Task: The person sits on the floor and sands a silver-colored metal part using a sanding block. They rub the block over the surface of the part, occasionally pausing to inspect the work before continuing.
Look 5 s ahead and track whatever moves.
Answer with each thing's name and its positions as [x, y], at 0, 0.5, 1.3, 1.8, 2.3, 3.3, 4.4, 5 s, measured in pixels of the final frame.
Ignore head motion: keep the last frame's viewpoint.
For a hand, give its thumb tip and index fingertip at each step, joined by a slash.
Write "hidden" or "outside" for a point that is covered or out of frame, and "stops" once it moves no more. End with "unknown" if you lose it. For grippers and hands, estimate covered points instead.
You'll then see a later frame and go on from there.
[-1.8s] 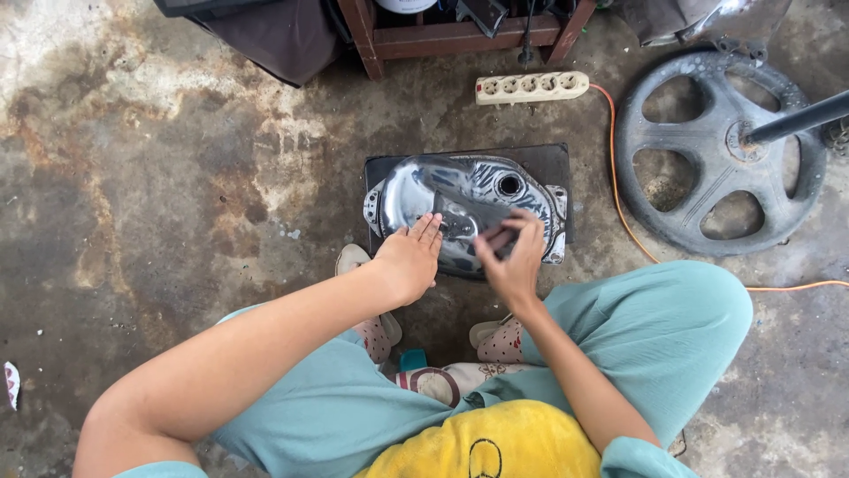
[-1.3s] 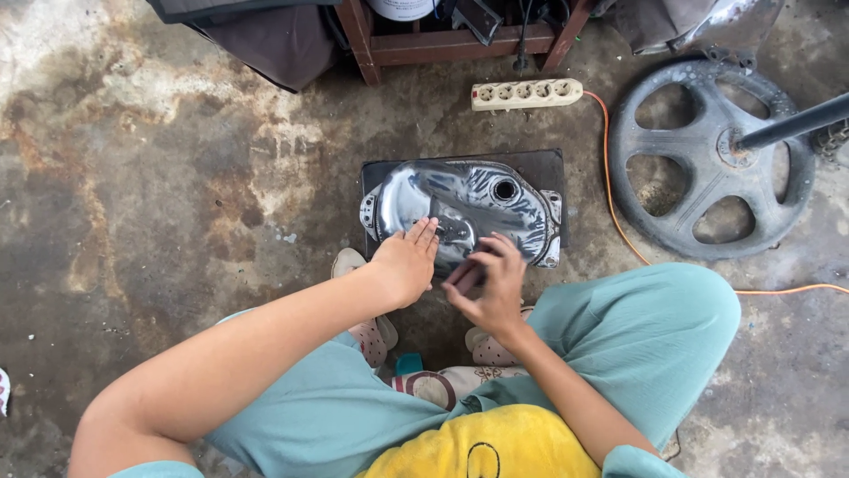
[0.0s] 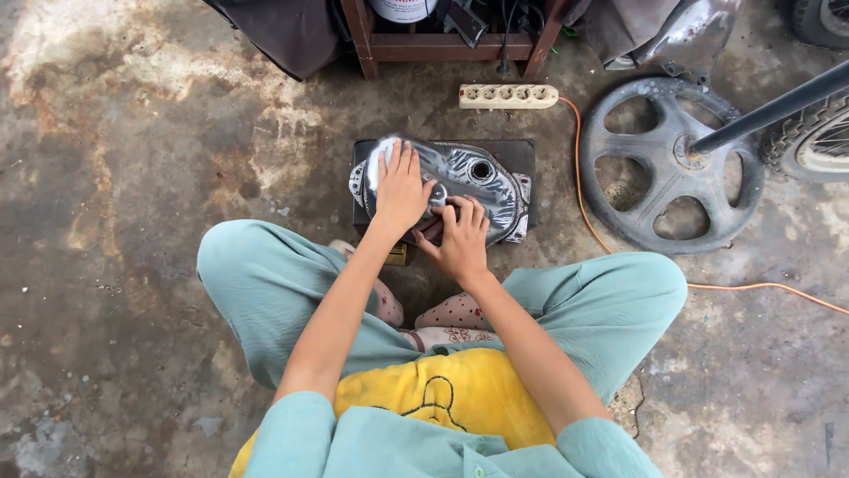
folded dark brown sandpaper: [431, 230] [440, 225] [477, 211] [462, 227] [473, 212] [465, 222] [476, 215] [458, 226]
left hand: [433, 182]/[414, 153] [419, 182]/[410, 154] [412, 188]/[401, 169] [408, 189]/[403, 175] [409, 189]/[405, 175] [407, 186]/[416, 169] [414, 189]/[391, 160] [413, 187]/[406, 165]
right hand: [415, 234]/[436, 212] [419, 229]/[441, 214] [459, 207]/[475, 204] [445, 227]/[461, 217] [457, 210]/[470, 204] [449, 219]/[462, 206] [463, 212]/[476, 207] [442, 222]/[455, 208]

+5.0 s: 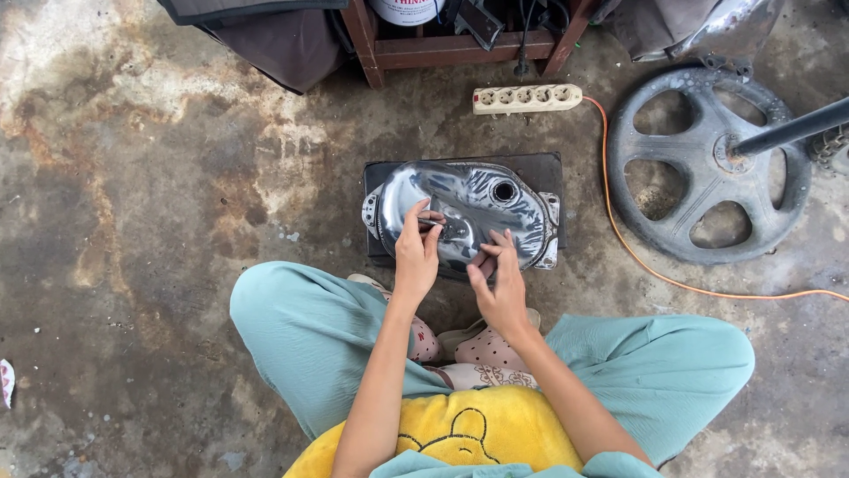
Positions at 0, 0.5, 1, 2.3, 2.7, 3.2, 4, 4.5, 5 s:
folded dark brown sandpaper: [484, 267] [502, 247] [488, 260] [499, 247] [500, 244] [505, 247] [492, 252] [500, 249] [490, 255]
right hand: [468, 263]/[481, 246] [488, 241]/[501, 237] [475, 255]/[483, 245] [488, 243]/[497, 234] [490, 242]/[498, 234] [492, 242]/[502, 237] [481, 248]/[488, 241] [485, 241]/[498, 241] [480, 248]/[486, 242]

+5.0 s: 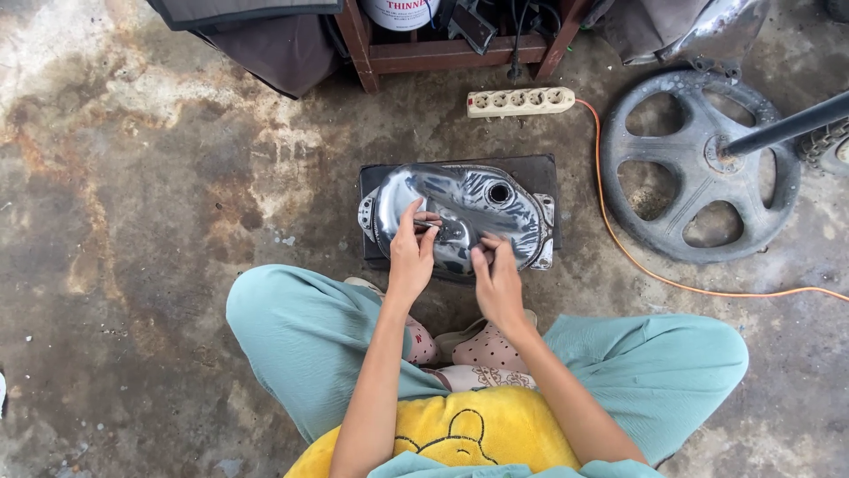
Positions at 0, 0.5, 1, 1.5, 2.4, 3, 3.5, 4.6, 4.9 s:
right hand: [475, 249]/[481, 243] [469, 256]/[474, 246] [483, 249]/[489, 244] [481, 244]/[485, 237] [460, 258]/[465, 241] [481, 248]/[483, 236] [469, 261]/[470, 244] [462, 260]/[465, 236] [482, 240]/[486, 224]

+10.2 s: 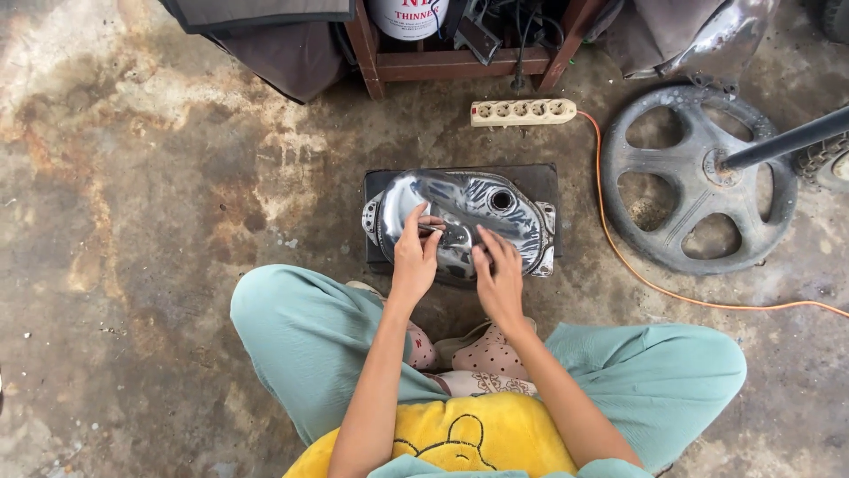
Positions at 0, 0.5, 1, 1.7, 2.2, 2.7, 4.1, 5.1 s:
folded dark brown sandpaper: [486, 258] [482, 271] [487, 267] [481, 268] [493, 256] [497, 252] [362, 261] [336, 261]
left hand: [436, 230]/[426, 203] [438, 232]/[427, 203] [436, 233]/[425, 204] [437, 232]/[426, 203] [434, 232]/[425, 205] [437, 232]/[426, 204] [364, 274]/[345, 257] [342, 278]/[329, 272]
right hand: [476, 251]/[477, 229] [470, 267]/[471, 236] [476, 257]/[478, 235] [469, 265]/[474, 241] [484, 248]/[491, 238] [486, 246]/[493, 237] [367, 233]/[359, 251] [353, 273]/[349, 240]

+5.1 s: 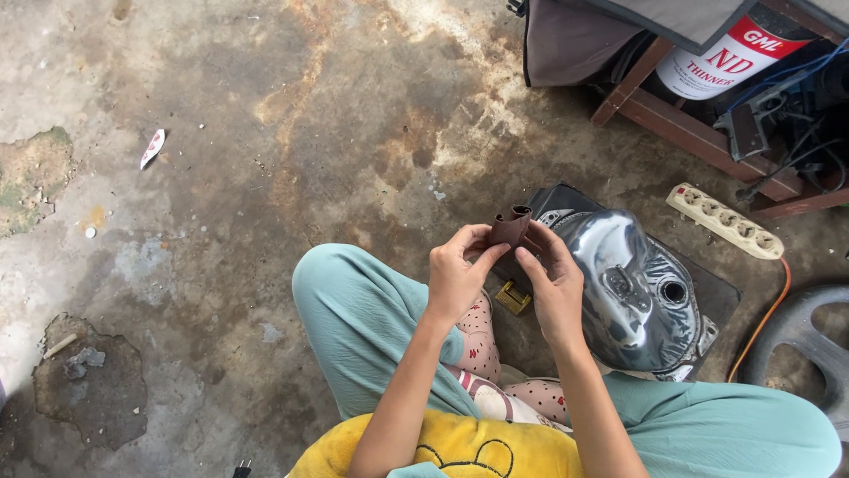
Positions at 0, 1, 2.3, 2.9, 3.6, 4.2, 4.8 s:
folded dark brown sandpaper: [509, 230] [523, 238] [539, 248] [541, 274] [596, 287] [677, 351] [616, 333]
left hand: [506, 246]/[497, 234] [515, 250]/[506, 227] [539, 271]/[536, 244] [542, 293]/[538, 271] [578, 319]/[572, 292] [640, 335]/[638, 284] [591, 290]/[599, 239]
right hand: [517, 249]/[529, 221] [518, 255]/[536, 234] [542, 266]/[554, 251] [549, 265]/[555, 249] [622, 272]/[622, 266] [671, 346]/[687, 336] [617, 340]/[618, 317]

